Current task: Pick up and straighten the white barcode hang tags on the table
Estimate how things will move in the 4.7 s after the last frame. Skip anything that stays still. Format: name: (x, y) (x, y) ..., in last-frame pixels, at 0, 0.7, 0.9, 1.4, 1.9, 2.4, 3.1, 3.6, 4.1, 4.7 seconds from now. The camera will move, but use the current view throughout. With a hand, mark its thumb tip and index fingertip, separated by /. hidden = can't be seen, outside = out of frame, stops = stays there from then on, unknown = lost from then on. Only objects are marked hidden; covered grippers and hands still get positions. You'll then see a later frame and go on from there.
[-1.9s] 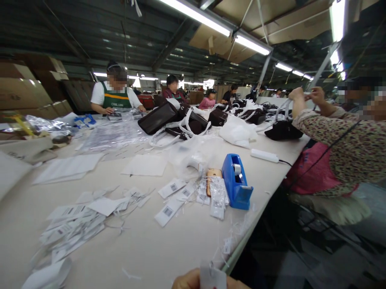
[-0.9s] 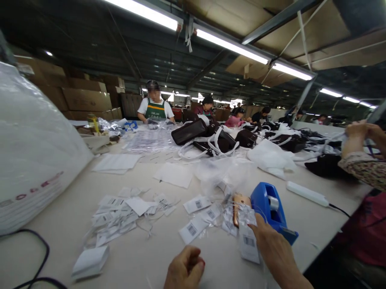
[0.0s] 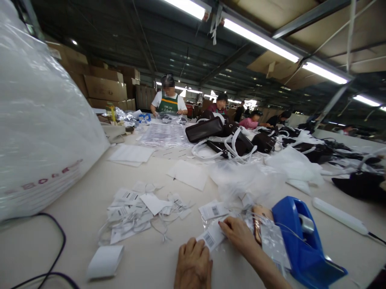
white barcode hang tag: (211, 237) (211, 249) (214, 279) (212, 274) outside (201, 277) (179, 252) (187, 253) (188, 254) (189, 256)
left hand: (204, 259)/(211, 256) (209, 256)/(205, 231) (222, 283)/(228, 264) (219, 272)/(224, 278) outside unknown
right hand: (221, 221)/(222, 230) (224, 240)/(228, 247) (225, 255)/(228, 264) outside/(211, 240) (266, 274)/(258, 270) (290, 284)/(287, 288) (222, 244)/(219, 244) (219, 240)/(220, 245) (227, 233)/(234, 243) (230, 231)/(238, 244)

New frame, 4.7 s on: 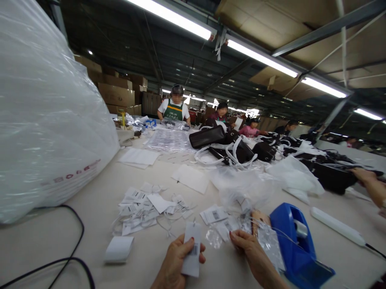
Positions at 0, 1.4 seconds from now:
white barcode hang tag: (192, 249) (202, 265)
left hand: (197, 236)/(197, 241) (210, 259)/(216, 261)
right hand: (229, 230)/(236, 243) (228, 255)/(215, 276)

